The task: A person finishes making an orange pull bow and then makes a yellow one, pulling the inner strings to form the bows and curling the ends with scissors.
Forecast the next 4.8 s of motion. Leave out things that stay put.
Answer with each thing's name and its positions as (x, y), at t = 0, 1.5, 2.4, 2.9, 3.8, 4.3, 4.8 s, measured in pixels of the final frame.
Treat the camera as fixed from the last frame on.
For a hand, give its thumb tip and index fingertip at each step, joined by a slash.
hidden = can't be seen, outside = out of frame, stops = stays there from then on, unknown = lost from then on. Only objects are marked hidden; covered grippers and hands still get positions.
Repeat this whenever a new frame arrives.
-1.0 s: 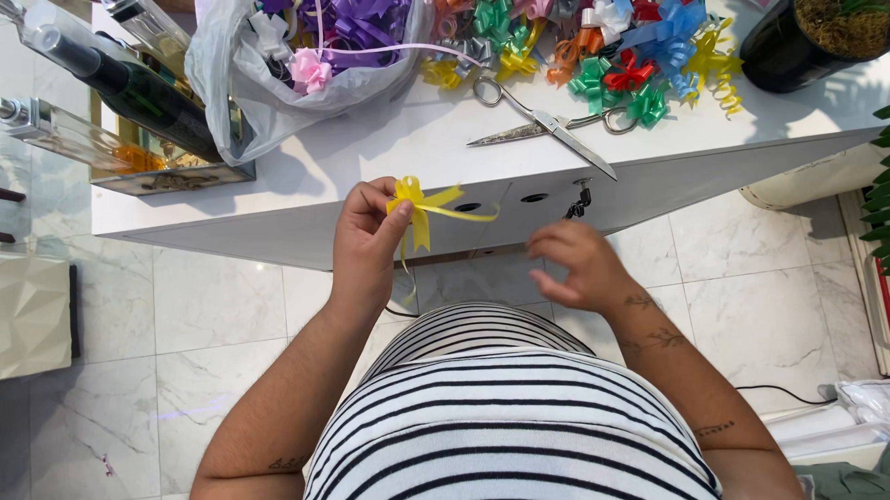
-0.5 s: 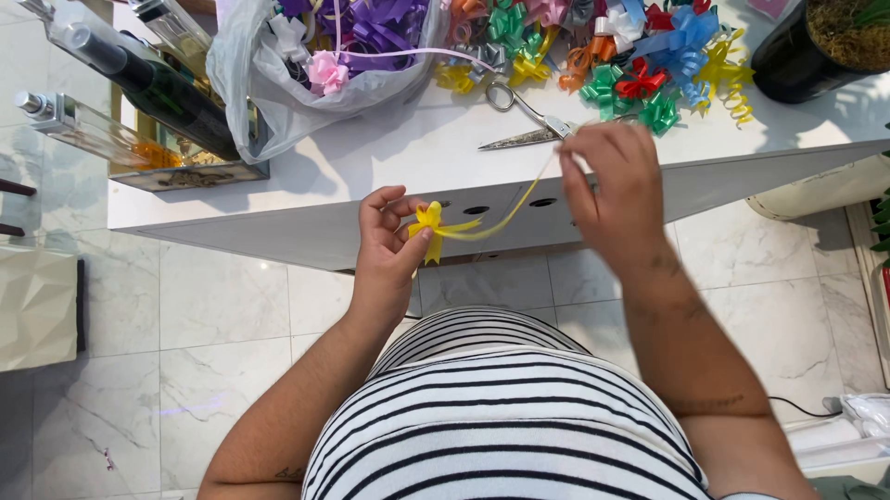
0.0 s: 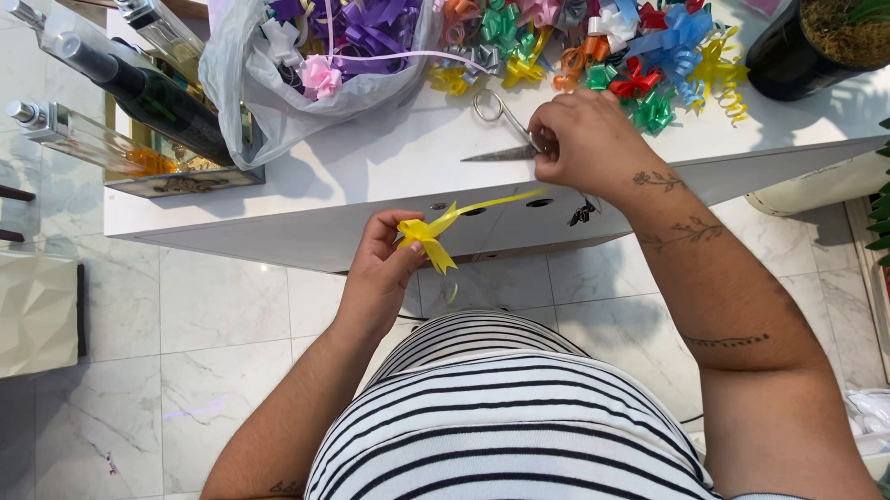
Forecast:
yellow pull bow: (420, 233) (436, 252) (406, 222) (405, 206) (441, 240) (462, 254) (462, 273)
metal scissors: (530, 144) (468, 237) (515, 268) (581, 259) (560, 269) (512, 274) (526, 278)
left hand: (419, 245)/(417, 219) (435, 263)/(437, 237) (400, 213)/(391, 209) (396, 204)/(378, 206) (428, 243)/(439, 214) (452, 265)/(463, 234) (462, 279)/(466, 257)
right hand: (543, 160)/(541, 146) (435, 255)/(464, 245) (502, 306)/(504, 289) (583, 288)/(564, 261) (523, 250)/(545, 245) (481, 281)/(508, 256) (498, 293)/(504, 281)

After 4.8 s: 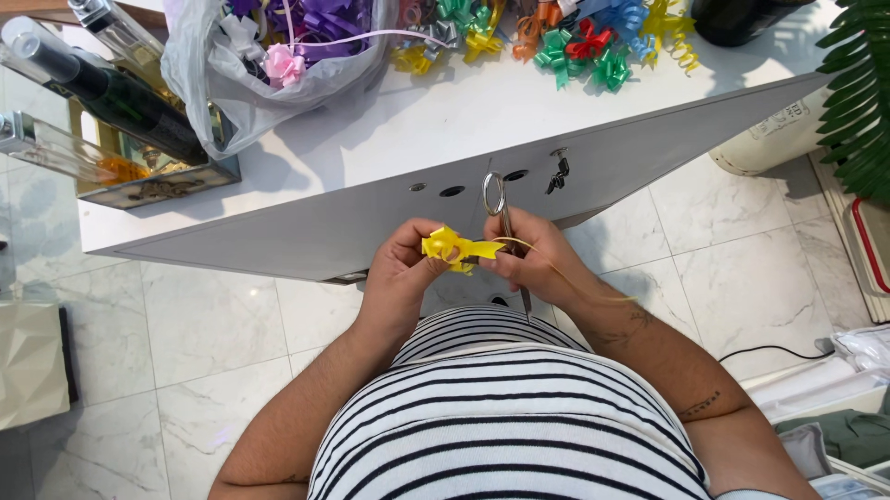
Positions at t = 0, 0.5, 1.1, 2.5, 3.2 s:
yellow pull bow: (446, 246) (402, 236) (363, 202) (403, 162) (475, 53)
metal scissors: (508, 236) (555, 242) (659, 190) (462, 66) (462, 66)
left hand: (447, 250)/(449, 230) (404, 233)/(403, 224) (367, 207)/(357, 195) (373, 176)/(406, 133) (470, 55)/(467, 37)
right hand: (484, 259)/(489, 249) (562, 246)/(548, 265) (661, 226)/(624, 216) (421, 158)/(408, 131) (540, 214)/(537, 201)

